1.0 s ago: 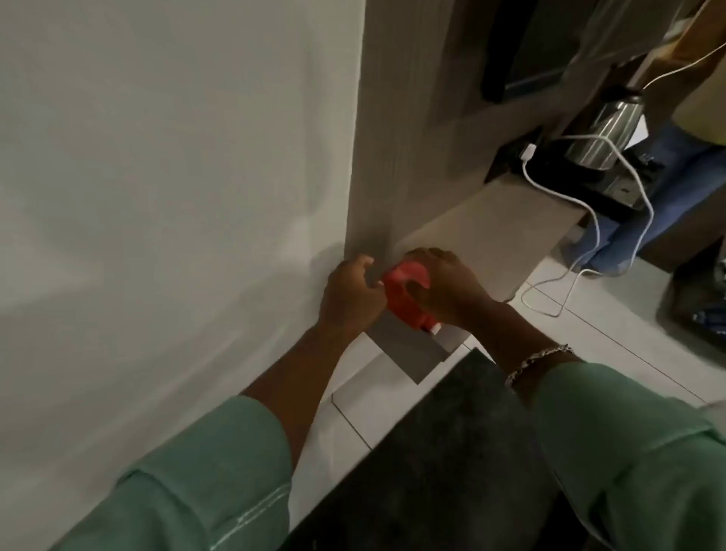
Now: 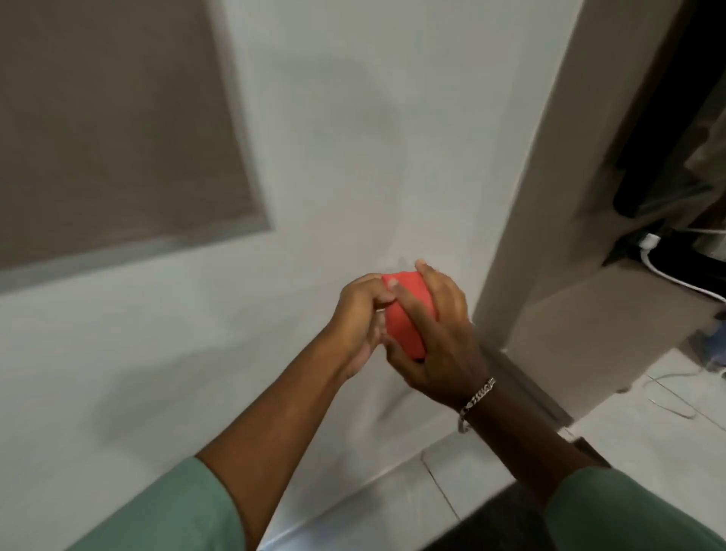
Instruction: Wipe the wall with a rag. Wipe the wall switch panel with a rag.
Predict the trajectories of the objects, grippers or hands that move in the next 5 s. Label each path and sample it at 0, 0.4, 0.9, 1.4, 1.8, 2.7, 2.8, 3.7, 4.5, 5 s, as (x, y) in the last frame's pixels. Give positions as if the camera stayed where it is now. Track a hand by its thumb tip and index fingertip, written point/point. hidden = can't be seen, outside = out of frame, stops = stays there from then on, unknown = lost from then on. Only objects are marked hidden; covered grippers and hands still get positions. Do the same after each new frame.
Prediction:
red folded rag: (410, 312) outside outside outside outside outside outside outside outside outside
left hand: (392, 297)/(411, 285) outside unknown
right hand: (383, 332)/(392, 280) outside outside outside outside outside outside outside outside outside

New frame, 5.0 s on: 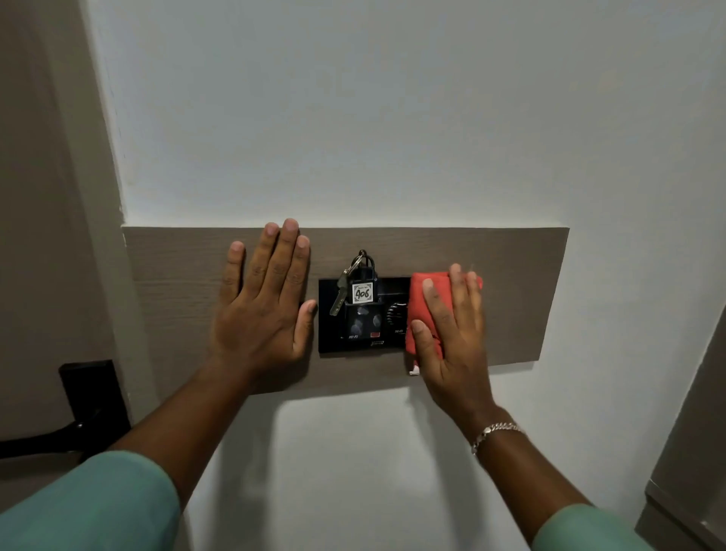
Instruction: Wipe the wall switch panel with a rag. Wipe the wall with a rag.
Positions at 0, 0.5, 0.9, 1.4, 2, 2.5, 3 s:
red folded rag: (440, 317) (388, 323) (385, 318) (395, 330) (486, 328) (673, 440) outside
left hand: (309, 296)/(296, 232) (309, 295)/(295, 232) (308, 296)/(295, 232) (305, 302)/(293, 233) (455, 335)/(452, 318) (650, 418)/(647, 415) outside/(705, 519)
right hand: (421, 317)/(433, 276) (361, 322)/(393, 276) (354, 319)/(388, 273) (365, 337)/(403, 288) (455, 352)/(504, 280) (687, 451)/(675, 417) outside

